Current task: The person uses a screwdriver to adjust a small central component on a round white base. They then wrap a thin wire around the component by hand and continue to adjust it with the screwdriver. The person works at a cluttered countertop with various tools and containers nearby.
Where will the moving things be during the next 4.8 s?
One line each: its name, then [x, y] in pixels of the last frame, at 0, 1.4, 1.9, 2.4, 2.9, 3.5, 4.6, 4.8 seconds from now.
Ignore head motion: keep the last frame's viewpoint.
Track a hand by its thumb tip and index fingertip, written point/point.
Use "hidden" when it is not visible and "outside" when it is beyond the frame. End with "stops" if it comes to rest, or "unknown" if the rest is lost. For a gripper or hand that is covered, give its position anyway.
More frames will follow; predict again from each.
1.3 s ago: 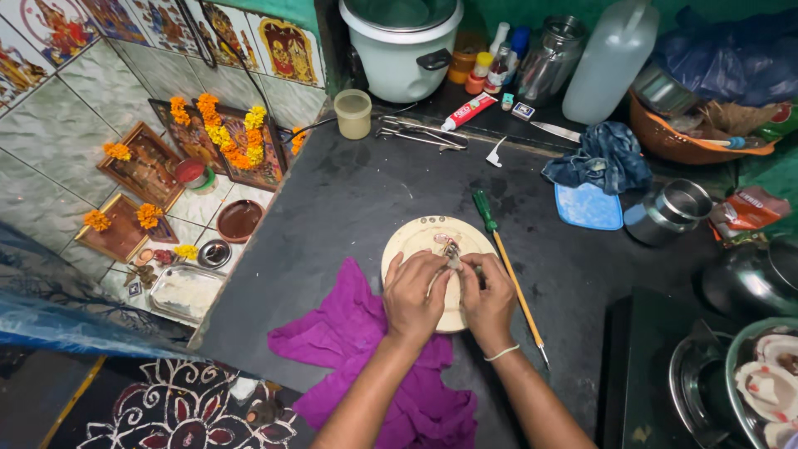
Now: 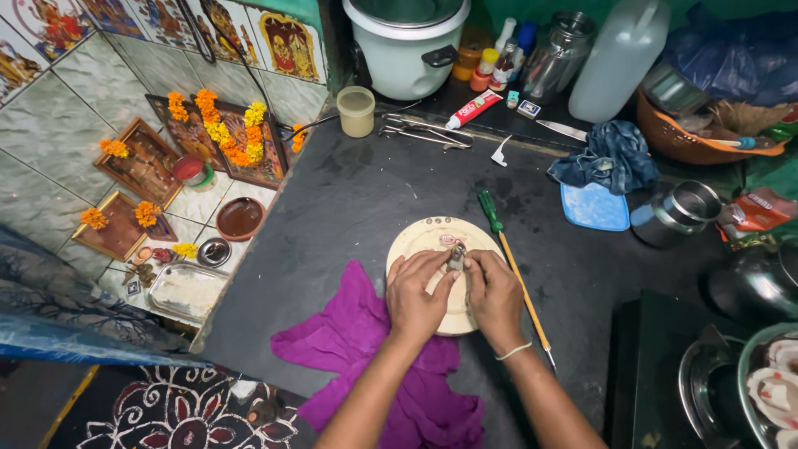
left hand: [455, 273]/[449, 254] [456, 280]/[451, 264] [456, 281]/[449, 265] [454, 283]/[448, 271] [459, 279]/[449, 266] [453, 274]/[444, 260] [449, 269]/[445, 259] [454, 269]/[445, 252]

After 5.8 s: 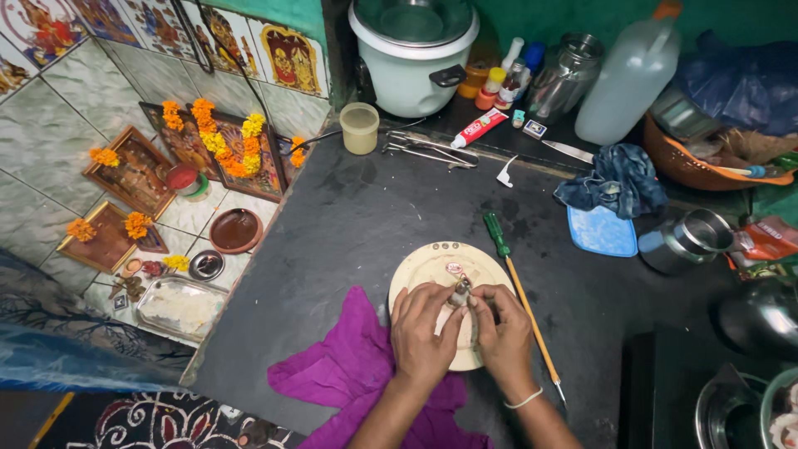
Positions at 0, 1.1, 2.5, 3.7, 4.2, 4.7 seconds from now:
long screwdriver with green handle and yellow shaft: [522, 301] [522, 301] [553, 283] [633, 292] [585, 270] [587, 268]
round white base with central metal stub: [451, 306] [457, 320] [459, 323] [460, 272] [459, 238] [459, 240]
left hand: [463, 310]/[453, 288] [460, 318]/[455, 299] [454, 319]/[451, 300] [459, 264]/[451, 245] [459, 233]/[452, 215] [461, 234]/[452, 219]
right hand: [476, 299]/[475, 297] [475, 312]/[478, 308] [548, 291]/[559, 304] [603, 282]/[604, 279] [571, 259]/[572, 257] [574, 255]/[575, 253]

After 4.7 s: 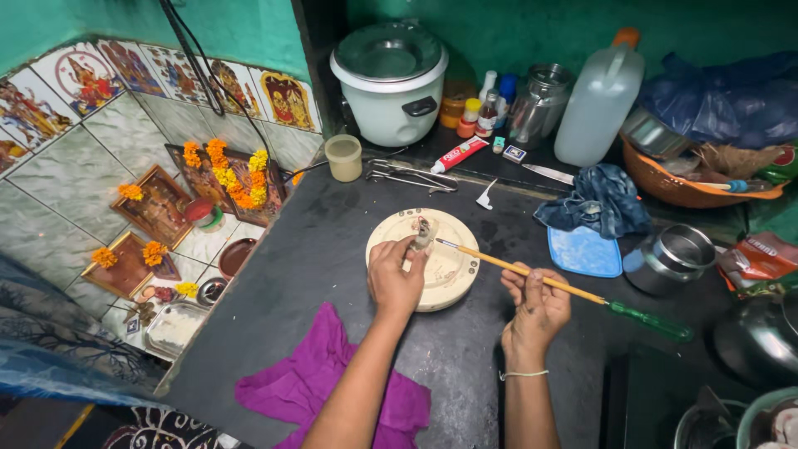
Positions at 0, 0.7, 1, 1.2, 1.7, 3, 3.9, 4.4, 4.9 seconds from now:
long screwdriver with green handle and yellow shaft: [561, 286] [561, 283] [563, 284] [565, 283] [565, 285] [567, 281] [563, 302] stops
right hand: [536, 270]/[538, 269] [532, 267]/[537, 269] [530, 263]/[536, 269] [528, 266]/[532, 262] [527, 267]/[530, 267] [510, 267]/[509, 261] [497, 264]/[499, 278] [492, 267]/[492, 266] [486, 269]/[490, 268]

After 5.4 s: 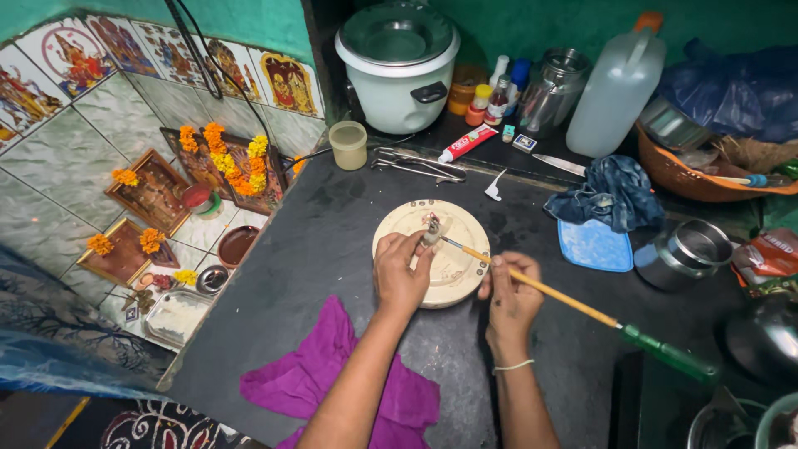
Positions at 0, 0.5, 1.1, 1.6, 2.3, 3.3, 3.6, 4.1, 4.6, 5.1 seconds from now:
long screwdriver with green handle and yellow shaft: [576, 303] [571, 313] [574, 307] [579, 302] [583, 300] [573, 310] [568, 320] [528, 350] [474, 370] [540, 301]
round white base with central metal stub: [431, 253] [430, 252] [431, 252] [431, 252] [431, 253] [431, 254] [432, 255] [433, 273] [433, 273] [432, 264]
left hand: [431, 251]/[425, 231] [429, 251]/[424, 231] [430, 252]/[425, 232] [429, 252]/[425, 233] [431, 252]/[425, 233] [429, 252]/[424, 233] [431, 252]/[427, 233] [415, 274]/[431, 267] [395, 253]/[410, 254] [451, 236]/[438, 214]
right hand: [496, 261]/[501, 260] [493, 258]/[496, 276] [492, 258]/[493, 274] [495, 264]/[496, 263] [500, 260]/[496, 263] [495, 263]/[496, 272] [495, 264]/[489, 278] [456, 301]/[448, 311] [474, 413]/[504, 370] [560, 386]/[564, 345]

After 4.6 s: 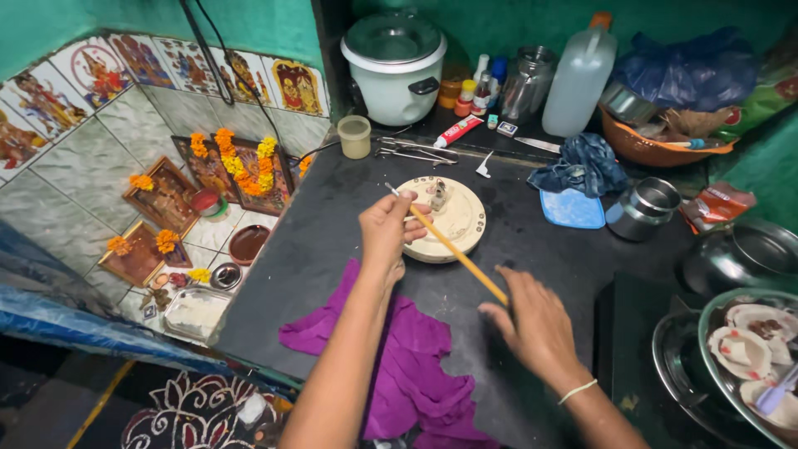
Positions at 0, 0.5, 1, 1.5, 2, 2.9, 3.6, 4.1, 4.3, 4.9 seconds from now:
long screwdriver with green handle and yellow shaft: [478, 274] [526, 226] [504, 254] [503, 257] [503, 259] [502, 259] [501, 261] [502, 256] [504, 258] [491, 268]
round white base with central metal stub: [439, 220] [434, 213] [430, 207] stops
left hand: [407, 193]/[418, 197] [449, 187]/[437, 171] [426, 157]/[439, 180] [426, 157]/[440, 182] [427, 158]/[440, 184] [426, 158]/[440, 184] stops
right hand: [481, 299]/[501, 264] [546, 289]/[547, 258] [539, 302]/[540, 277] [538, 305]/[539, 282] [538, 309]/[539, 287] [540, 310]/[536, 283] [537, 311]/[535, 288] [543, 313]/[550, 290] [539, 312]/[551, 295] [521, 324]/[533, 315]

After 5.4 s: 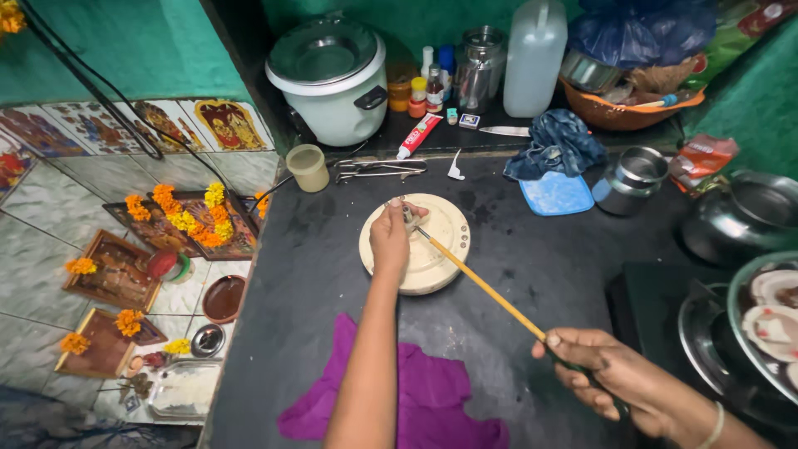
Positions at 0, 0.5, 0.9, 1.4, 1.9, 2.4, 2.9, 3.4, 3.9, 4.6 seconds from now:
long screwdriver with green handle and yellow shaft: [509, 308] [507, 316] [514, 308] [509, 312] [512, 310] [493, 308] [502, 317] [574, 308] [521, 246] [516, 257]
round white base with central metal stub: [415, 243] [417, 246] [417, 247] [420, 247] [419, 248] [414, 244] [415, 242] [422, 253] [463, 313] [468, 314]
left hand: [395, 199]/[418, 213] [399, 201]/[423, 218] [400, 203]/[423, 220] [403, 203]/[423, 219] [404, 204]/[424, 220] [398, 202]/[420, 217] [398, 199]/[421, 212] [414, 212]/[433, 228] [458, 274]/[477, 275] [477, 330]/[457, 300]
right hand: [550, 341]/[542, 363] [553, 368]/[562, 341] [561, 365]/[563, 343] [553, 366]/[556, 344] [556, 368]/[561, 338] [535, 373]/[542, 347] [545, 352]/[531, 370] [588, 349]/[574, 343] [532, 275]/[537, 275] [523, 295]/[523, 286]

